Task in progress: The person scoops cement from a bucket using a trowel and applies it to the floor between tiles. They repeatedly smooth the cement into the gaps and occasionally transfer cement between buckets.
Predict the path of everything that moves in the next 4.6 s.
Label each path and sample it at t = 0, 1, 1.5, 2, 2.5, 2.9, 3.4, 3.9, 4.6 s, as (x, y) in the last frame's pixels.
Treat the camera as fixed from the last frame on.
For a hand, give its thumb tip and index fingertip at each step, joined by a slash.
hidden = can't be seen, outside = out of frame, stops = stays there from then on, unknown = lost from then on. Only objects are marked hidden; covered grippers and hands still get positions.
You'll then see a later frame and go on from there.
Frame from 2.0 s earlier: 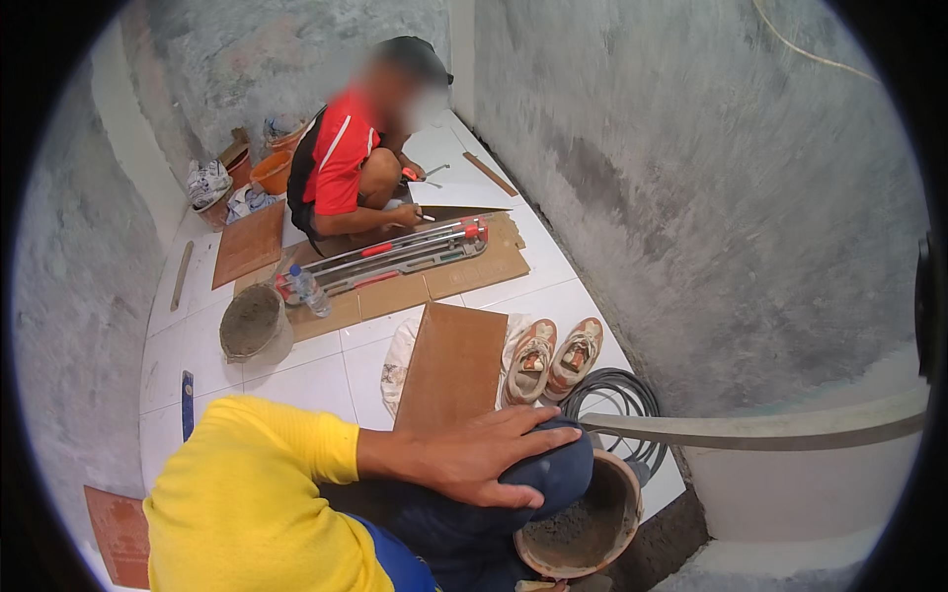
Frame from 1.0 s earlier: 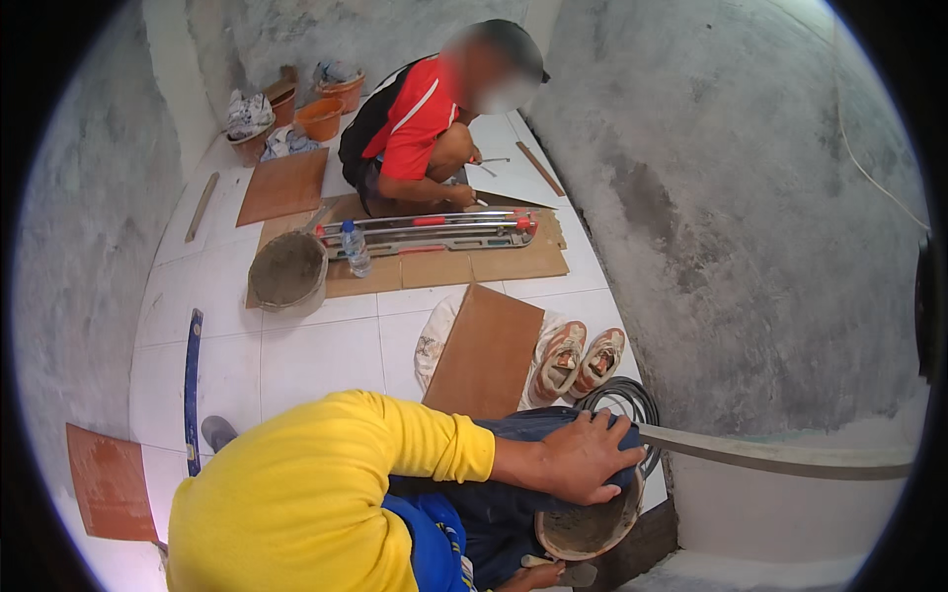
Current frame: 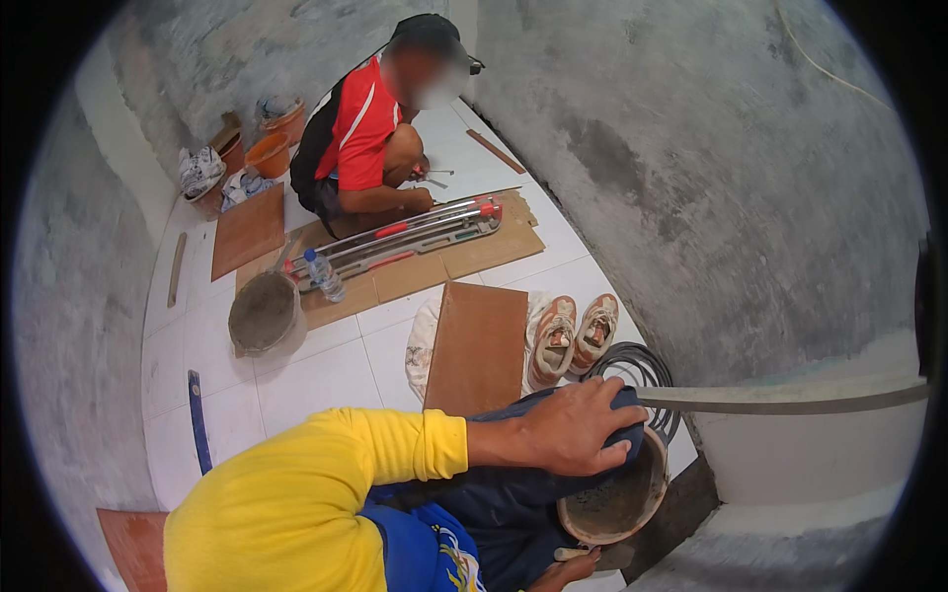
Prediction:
left hand: (620, 451)/(641, 413) outside outside/(682, 591) (667, 544)/(676, 542) (661, 560)/(668, 557) (652, 557)/(660, 551) (626, 549)/(643, 541) (642, 554)/(648, 552) (635, 550)/(642, 549)
right hand: (602, 549)/(592, 546) (581, 555)/(575, 550) (595, 554)/(585, 552) (605, 549)/(600, 545) (604, 544)/(599, 540) (605, 539)/(600, 535) (594, 549)/(588, 545) (590, 542)/(591, 538) (574, 545)/(580, 541)

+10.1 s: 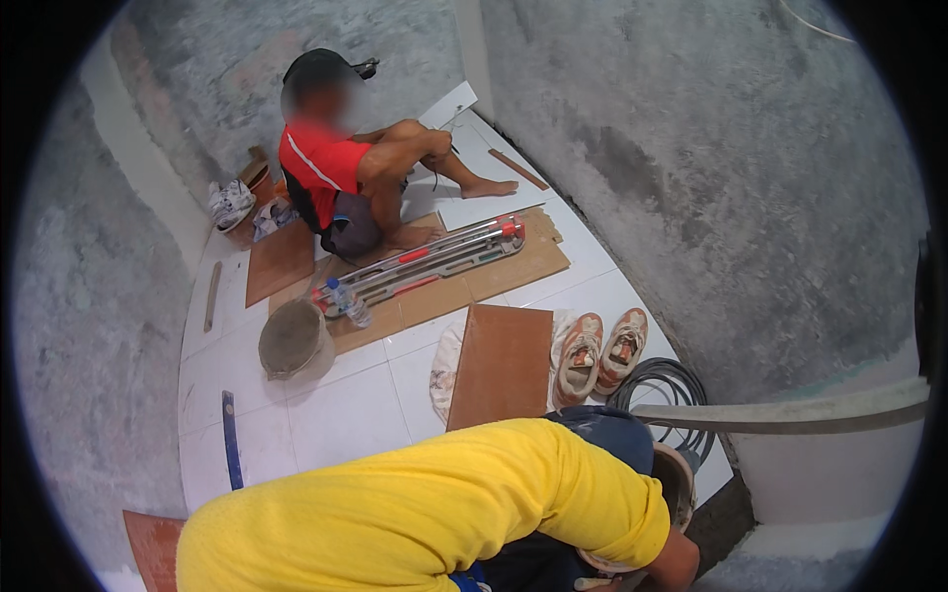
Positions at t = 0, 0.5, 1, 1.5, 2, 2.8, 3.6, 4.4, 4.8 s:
metal trowel with wooden handle: (610, 583) (613, 584) (663, 565) (704, 545) (729, 502) (722, 536) (727, 547) (682, 564) (697, 540)
left hand: (650, 579)/(656, 577) outside/(658, 591) (631, 584)/(633, 580) (580, 564)/(616, 571) (630, 568)/(650, 581) (618, 566)/(642, 584) (631, 553)/(651, 570) (628, 557)/(648, 577) (632, 565)/(655, 579)
right hand: (619, 578)/(615, 569) (619, 576)/(617, 571) (628, 564)/(625, 557) (684, 551)/(677, 556) (722, 507)/(716, 519) (715, 548)/(702, 551) (726, 558)/(711, 564) (680, 567)/(667, 565) (684, 547)/(671, 549)

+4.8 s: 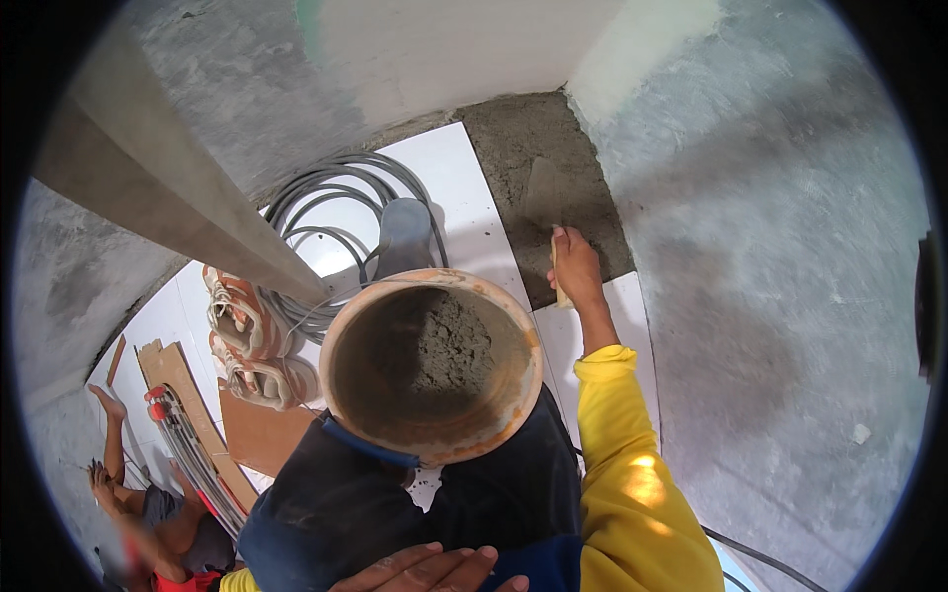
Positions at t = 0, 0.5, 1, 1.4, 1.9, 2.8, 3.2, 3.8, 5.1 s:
metal trowel with wooden handle: (547, 204) (588, 275) (571, 288) (562, 289) (581, 292) (612, 283) (596, 271) (588, 217) (589, 252)
right hand: (550, 232)/(547, 242) (600, 301)/(603, 303) (596, 314)/(586, 318) (591, 320)/(579, 323) (591, 340)/(599, 325) (609, 319)/(618, 311) (600, 310)/(608, 304) (604, 246)/(604, 252) (600, 290)/(612, 282)

